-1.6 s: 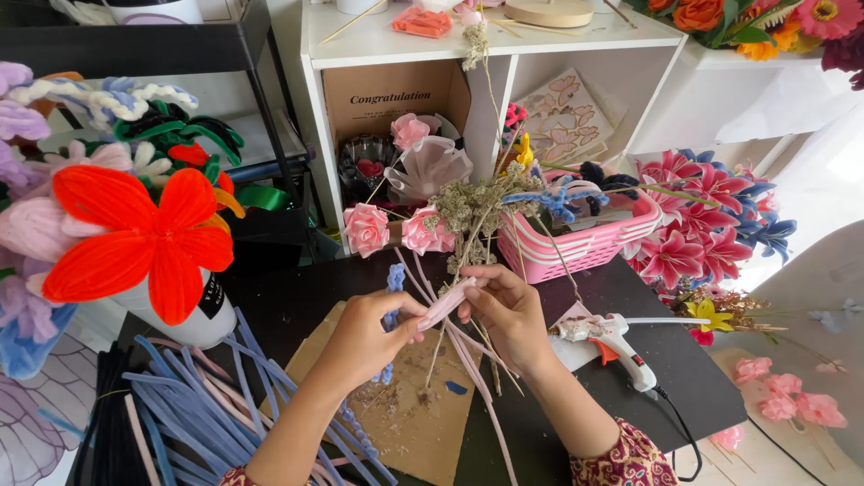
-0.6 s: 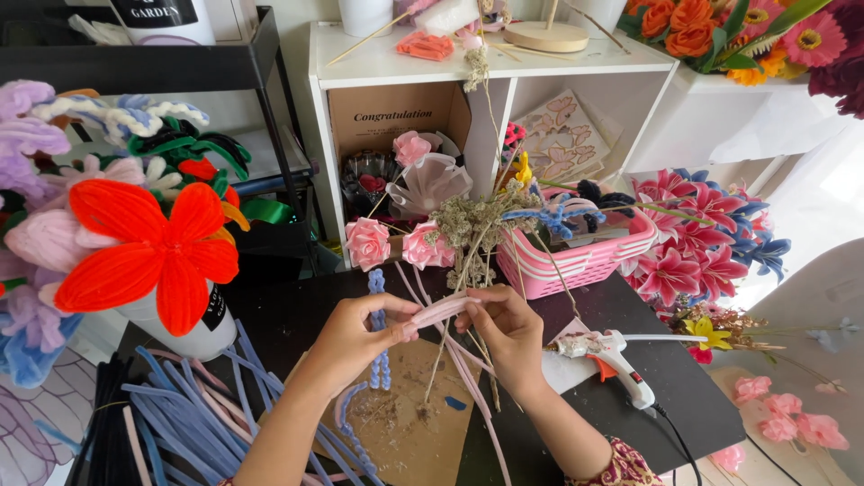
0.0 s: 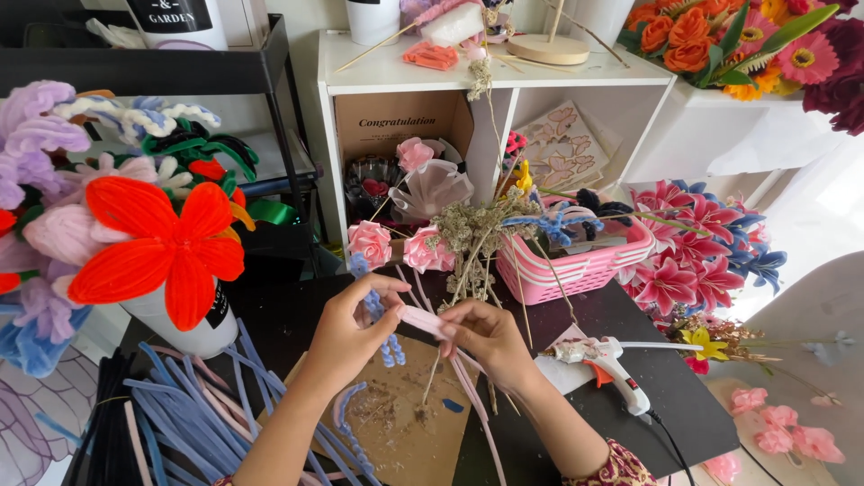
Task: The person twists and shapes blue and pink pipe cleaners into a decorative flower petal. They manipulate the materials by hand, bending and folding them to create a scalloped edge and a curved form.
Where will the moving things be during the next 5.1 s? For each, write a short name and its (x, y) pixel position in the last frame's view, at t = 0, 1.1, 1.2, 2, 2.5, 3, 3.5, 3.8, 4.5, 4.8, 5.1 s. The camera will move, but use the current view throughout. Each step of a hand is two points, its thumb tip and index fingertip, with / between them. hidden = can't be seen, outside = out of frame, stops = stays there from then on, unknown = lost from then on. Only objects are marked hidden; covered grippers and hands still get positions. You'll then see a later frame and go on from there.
folded pink pipe cleaner petal: (423, 321) (430, 349) (435, 350) (445, 335) (438, 333) (438, 333) (428, 342) (424, 349) (429, 330) stops
twisted blue pipe cleaner: (377, 311) (403, 336) (407, 339) (414, 345) (402, 343) (392, 338) (403, 336) (399, 333) (380, 331) (383, 344) (384, 343)
left hand: (400, 314)/(408, 292) (432, 328)/(436, 319) (434, 330)/(437, 320) (431, 348)/(434, 341) (426, 350)/(427, 344) (417, 345)/(422, 338) (432, 326)/(434, 318) (431, 322)/(433, 322) (412, 315)/(424, 307) (414, 325)/(419, 320) (415, 312)/(420, 300)
right hand: (444, 330)/(440, 318) (438, 332)/(439, 329) (439, 335)/(441, 331) (451, 328)/(454, 326) (442, 334)/(442, 324) (445, 336)/(444, 332) (441, 333)/(441, 331) (423, 340)/(427, 347) (437, 336)/(443, 366) (436, 340)/(445, 372) (439, 340)/(447, 373)

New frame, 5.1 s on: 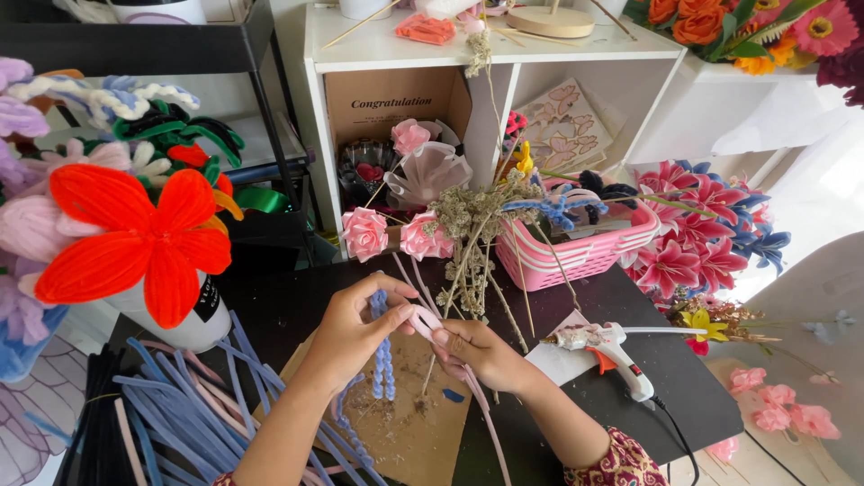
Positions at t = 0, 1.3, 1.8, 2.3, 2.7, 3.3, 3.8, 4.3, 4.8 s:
folded pink pipe cleaner petal: (425, 324) (447, 323) (439, 320) (438, 318) (432, 311) (436, 308) (437, 313) (439, 308) (432, 315)
twisted blue pipe cleaner: (381, 337) (406, 339) (405, 343) (405, 347) (377, 331) (373, 326) (382, 328) (376, 337) (375, 338)
left hand: (412, 305)/(417, 292) (419, 318)/(426, 307) (427, 319)/(441, 312) (435, 324)/(439, 310) (402, 307)/(408, 304) (407, 304)/(410, 303) (412, 318)/(419, 318) (413, 320)/(419, 317) (405, 304)/(413, 293)
right hand: (437, 332)/(446, 367) (433, 331)/(438, 315) (437, 332)/(442, 324) (438, 332)/(440, 317) (444, 323)/(448, 303) (447, 316)/(452, 294) (454, 314)/(456, 290) (453, 319)/(454, 282) (443, 326)/(439, 304)

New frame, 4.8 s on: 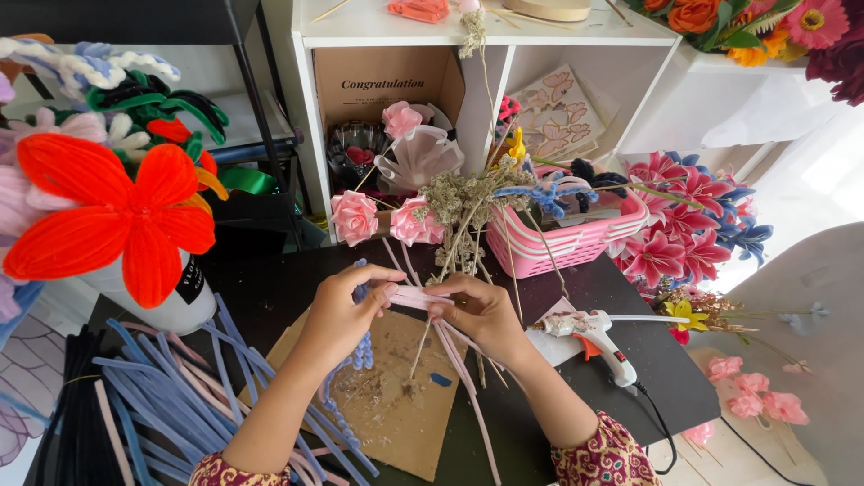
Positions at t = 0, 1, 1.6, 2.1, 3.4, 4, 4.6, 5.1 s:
folded pink pipe cleaner petal: (420, 298) (413, 312) (299, 302) (316, 334) (335, 358) (332, 356) (341, 328) (336, 327)
twisted blue pipe cleaner: (362, 321) (388, 353) (364, 424) (418, 326) (415, 320) (370, 361) (381, 359) (383, 354)
left hand: (392, 287)/(401, 276) (407, 287)/(419, 289) (259, 259)/(295, 269) (323, 311)/(320, 288) (339, 325)/(370, 328) (330, 323)/(373, 314) (345, 330)/(352, 318) (342, 333)/(334, 335)
right hand: (430, 310)/(427, 288) (421, 328)/(422, 315) (380, 433)/(359, 405) (413, 347)/(417, 334) (456, 313)/(424, 323) (411, 395)/(385, 381) (402, 391)/(381, 378) (408, 375)/(384, 366)

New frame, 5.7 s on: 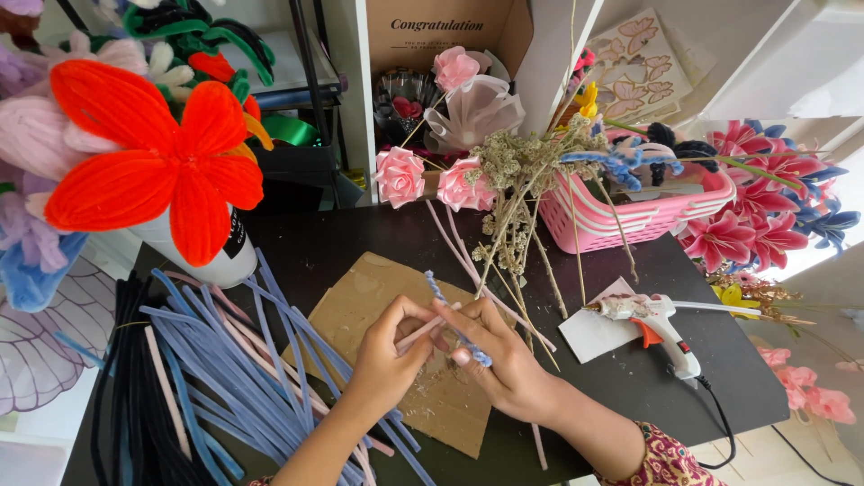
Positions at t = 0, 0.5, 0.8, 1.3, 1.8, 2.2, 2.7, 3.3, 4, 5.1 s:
folded pink pipe cleaner petal: (421, 332) (437, 342) (439, 349) (432, 340) (429, 335) (427, 335) (429, 339) (398, 325) (452, 336) (438, 358)
twisted blue pipe cleaner: (455, 319) (453, 331) (457, 324) (481, 302) (483, 298) (478, 310) (478, 316) (470, 281) (509, 299) (507, 303)
left hand: (437, 332)/(436, 330) (451, 346)/(439, 349) (450, 355)/(433, 357) (446, 347)/(425, 353) (429, 341)/(412, 348) (437, 339)/(429, 342) (427, 339)/(423, 352) (420, 318)/(421, 320) (449, 345)/(445, 355) (446, 340)/(441, 345)
right hand: (461, 353)/(440, 300) (453, 370)/(442, 284) (469, 360)/(434, 318) (488, 302)/(483, 295) (497, 291)/(492, 287) (472, 336)/(474, 304) (482, 328)/(482, 318) (437, 362)/(429, 346) (469, 328)/(461, 327) (459, 331)/(456, 323)

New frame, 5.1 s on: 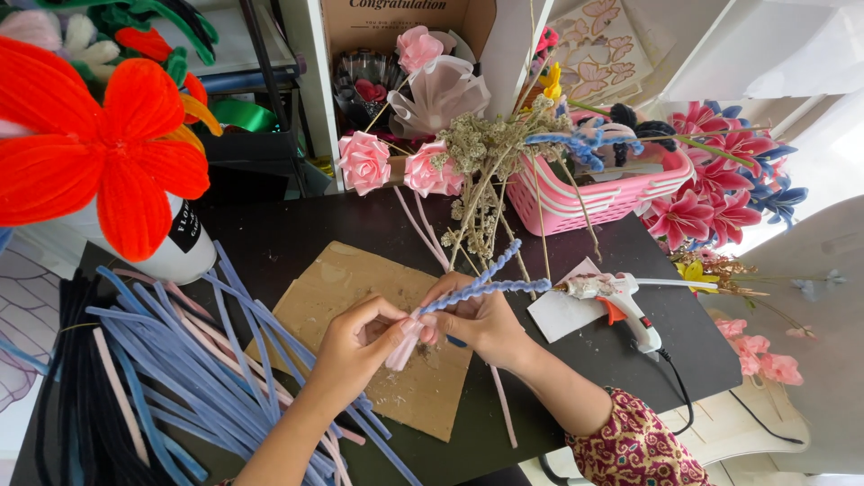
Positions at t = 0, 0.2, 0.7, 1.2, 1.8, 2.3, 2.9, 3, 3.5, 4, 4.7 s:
folded pink pipe cleaner petal: (404, 346) (397, 347) (409, 344) (409, 330) (397, 322) (389, 316) (393, 315) (397, 311) (400, 339) (420, 333) (408, 346)
twisted blue pipe cleaner: (473, 288) (473, 295) (466, 298) (418, 254) (354, 256) (323, 263) (354, 239) (377, 234) (437, 262) (473, 277) (468, 280)
left hand: (412, 327)/(407, 333) (407, 329)/(409, 323) (410, 331)/(412, 327) (397, 314)/(394, 309) (387, 300)/(386, 309) (372, 292)/(369, 301) (384, 304)/(399, 301) (402, 313)/(426, 303) (412, 327)/(421, 352) (425, 342)/(425, 371) (421, 323)/(428, 330)
right hand: (424, 318)/(421, 310) (419, 323)/(415, 310) (426, 325)/(416, 314) (419, 322)/(413, 293) (405, 341)/(413, 356) (406, 358)/(395, 357) (404, 340)/(401, 360) (405, 335)/(402, 358) (436, 308)/(414, 285) (435, 314)/(424, 314) (429, 316)/(420, 316)

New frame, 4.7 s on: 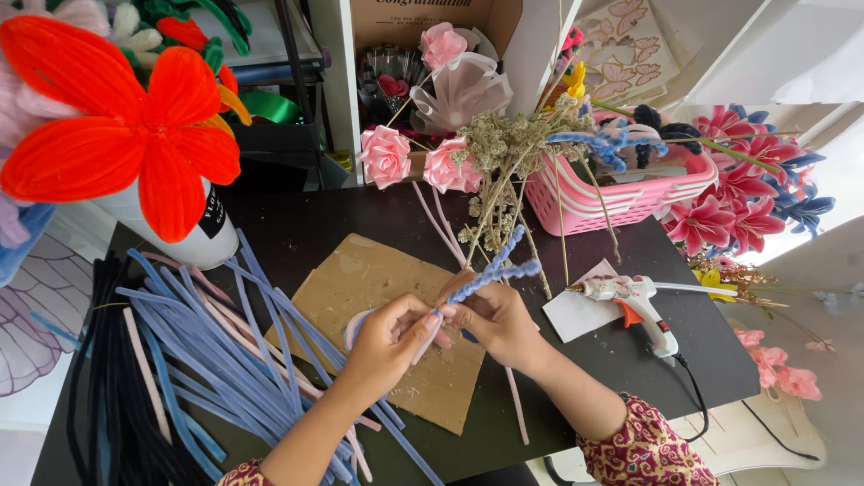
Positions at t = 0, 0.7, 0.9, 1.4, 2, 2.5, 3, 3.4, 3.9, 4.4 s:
folded pink pipe cleaner petal: (425, 340) (405, 347) (419, 344) (437, 331) (400, 358) (423, 341) (426, 331) (401, 328) (425, 348) (435, 341)
twisted blue pipe cleaner: (486, 277) (459, 320) (469, 323) (441, 289) (469, 302) (473, 327) (452, 294) (442, 300) (429, 282) (422, 264)
left hand: (439, 318)/(445, 325) (427, 315)/(427, 325) (432, 317)/(431, 333) (428, 324)/(427, 338) (429, 333)/(428, 341) (431, 326)/(432, 340) (421, 326)/(423, 343) (424, 318)/(426, 324) (430, 323)/(431, 324) (425, 318)/(428, 307)
right hand: (447, 311)/(438, 310) (440, 324)/(434, 312) (440, 322)/(430, 317) (437, 308)/(441, 317) (443, 323)/(433, 298) (444, 328)/(434, 319) (440, 323)/(446, 338) (446, 314)/(435, 308) (438, 321)/(431, 310) (440, 312)/(432, 298)

